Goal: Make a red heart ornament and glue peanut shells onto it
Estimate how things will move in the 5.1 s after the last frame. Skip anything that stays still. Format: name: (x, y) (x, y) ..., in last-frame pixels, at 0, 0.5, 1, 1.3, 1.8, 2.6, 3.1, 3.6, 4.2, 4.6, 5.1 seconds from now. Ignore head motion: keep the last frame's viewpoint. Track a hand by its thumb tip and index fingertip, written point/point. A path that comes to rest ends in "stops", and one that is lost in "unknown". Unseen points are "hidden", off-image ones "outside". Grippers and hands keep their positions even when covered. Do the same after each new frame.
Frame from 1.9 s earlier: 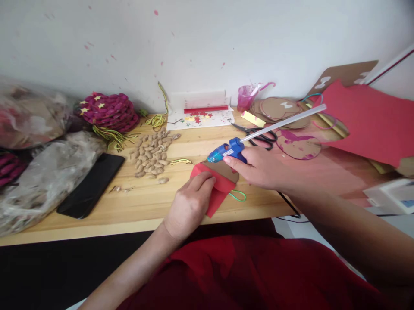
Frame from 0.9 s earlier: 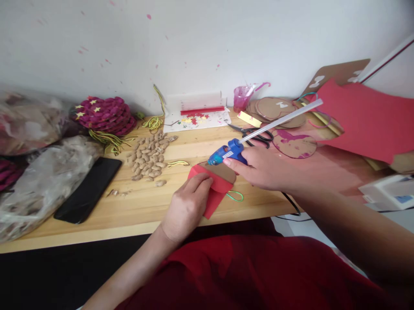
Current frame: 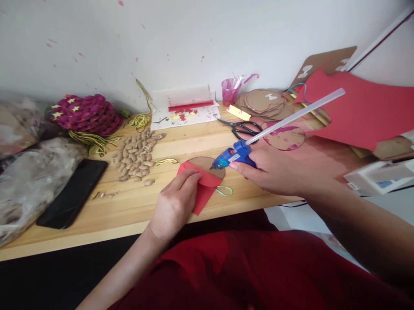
blue hot glue gun: (235, 155) (249, 163) (253, 165) (253, 163) (255, 147) (249, 147) stops
left hand: (195, 183)/(202, 177) (195, 182)/(202, 176) (196, 181)/(202, 167) (201, 182)/(206, 172) (200, 179)/(200, 164) (202, 180)/(199, 163) (215, 188)/(209, 165) (212, 189)/(224, 173) (160, 155)/(157, 149) (164, 163)/(156, 159) (166, 169)/(156, 158)
right hand: (233, 163)/(247, 172) (245, 170)/(266, 181) (249, 173)/(272, 185) (250, 172)/(273, 184) (251, 139)/(243, 156) (246, 143)/(235, 148) (242, 144)/(231, 147) (242, 144)/(232, 146) (245, 145)/(235, 147) stops

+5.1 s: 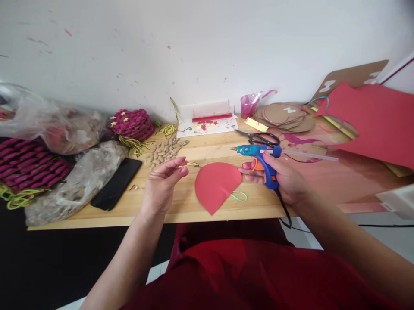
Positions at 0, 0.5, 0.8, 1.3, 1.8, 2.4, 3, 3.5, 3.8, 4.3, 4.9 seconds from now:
left hand: (190, 170)/(182, 160) (190, 172)/(183, 159) (187, 171)/(183, 162) (185, 171)/(180, 163) (179, 172)/(174, 164) (172, 174)/(169, 169) (158, 172)/(154, 166) (198, 185)/(205, 172) (183, 190)/(201, 183) (199, 190)/(208, 177) (224, 193)/(222, 170)

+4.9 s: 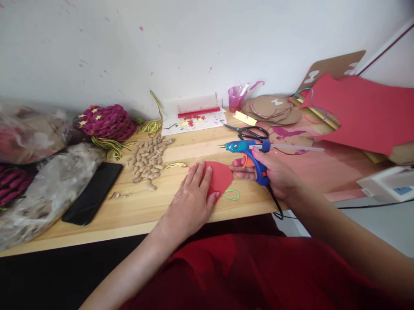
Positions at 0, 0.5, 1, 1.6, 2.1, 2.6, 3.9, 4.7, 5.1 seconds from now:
blue hot glue gun: (253, 152) (253, 153) (253, 153) (253, 154) (250, 152) (244, 151) (229, 153) (230, 153) (235, 154)
left hand: (216, 192)/(212, 168) (218, 192)/(211, 169) (219, 190)/(215, 166) (220, 199)/(234, 186) (216, 186)/(221, 183) (213, 181)/(225, 165) (213, 185)/(219, 179) stops
right hand: (250, 149)/(240, 153) (249, 149)/(239, 152) (249, 149)/(239, 151) (248, 149)/(239, 152) (246, 146)/(234, 150) (239, 148)/(229, 150) (226, 160)/(239, 168) (227, 161)/(239, 168) (232, 161)/(241, 168)

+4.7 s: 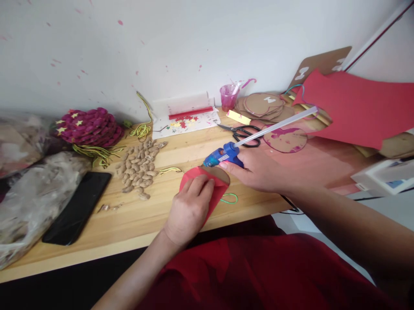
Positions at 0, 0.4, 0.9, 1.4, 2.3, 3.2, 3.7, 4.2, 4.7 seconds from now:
blue hot glue gun: (225, 156) (230, 156) (235, 158) (236, 157) (251, 161) (257, 167) (262, 172) (259, 175) (240, 166)
right hand: (222, 164)/(236, 171) (228, 164)/(238, 170) (232, 166)/(241, 170) (233, 165)/(241, 169) (248, 169)/(261, 176) (255, 175)/(271, 184) (259, 181)/(276, 191) (255, 184)/(272, 193) (238, 175)/(250, 184)

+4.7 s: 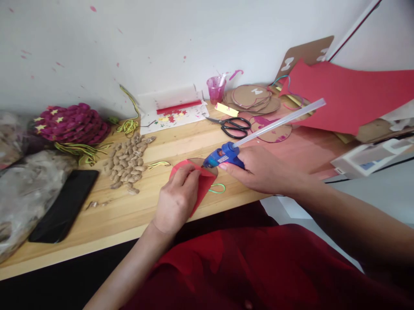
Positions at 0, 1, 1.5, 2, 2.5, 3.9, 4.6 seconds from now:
blue hot glue gun: (225, 156) (217, 150) (241, 140) (243, 141) stops
left hand: (197, 179)/(201, 174) (196, 181)/(202, 176) (203, 182)/(207, 167) (213, 188)/(211, 163) (209, 189)/(213, 168) (224, 196)/(219, 165) (204, 184)/(201, 162)
right hand: (223, 164)/(235, 173) (216, 158)/(225, 163) (234, 134)/(233, 146) (241, 132)/(237, 149) (240, 135)/(236, 151) stops

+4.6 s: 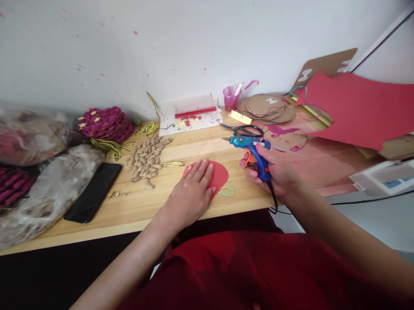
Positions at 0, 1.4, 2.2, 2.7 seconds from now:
blue hot glue gun: (256, 149) (256, 150) (301, 149) (300, 148)
left hand: (213, 186)/(212, 165) (181, 205)/(186, 199) stops
right hand: (253, 143)/(248, 157) (261, 142)/(250, 154) (293, 148)/(293, 149) (294, 145)/(292, 141)

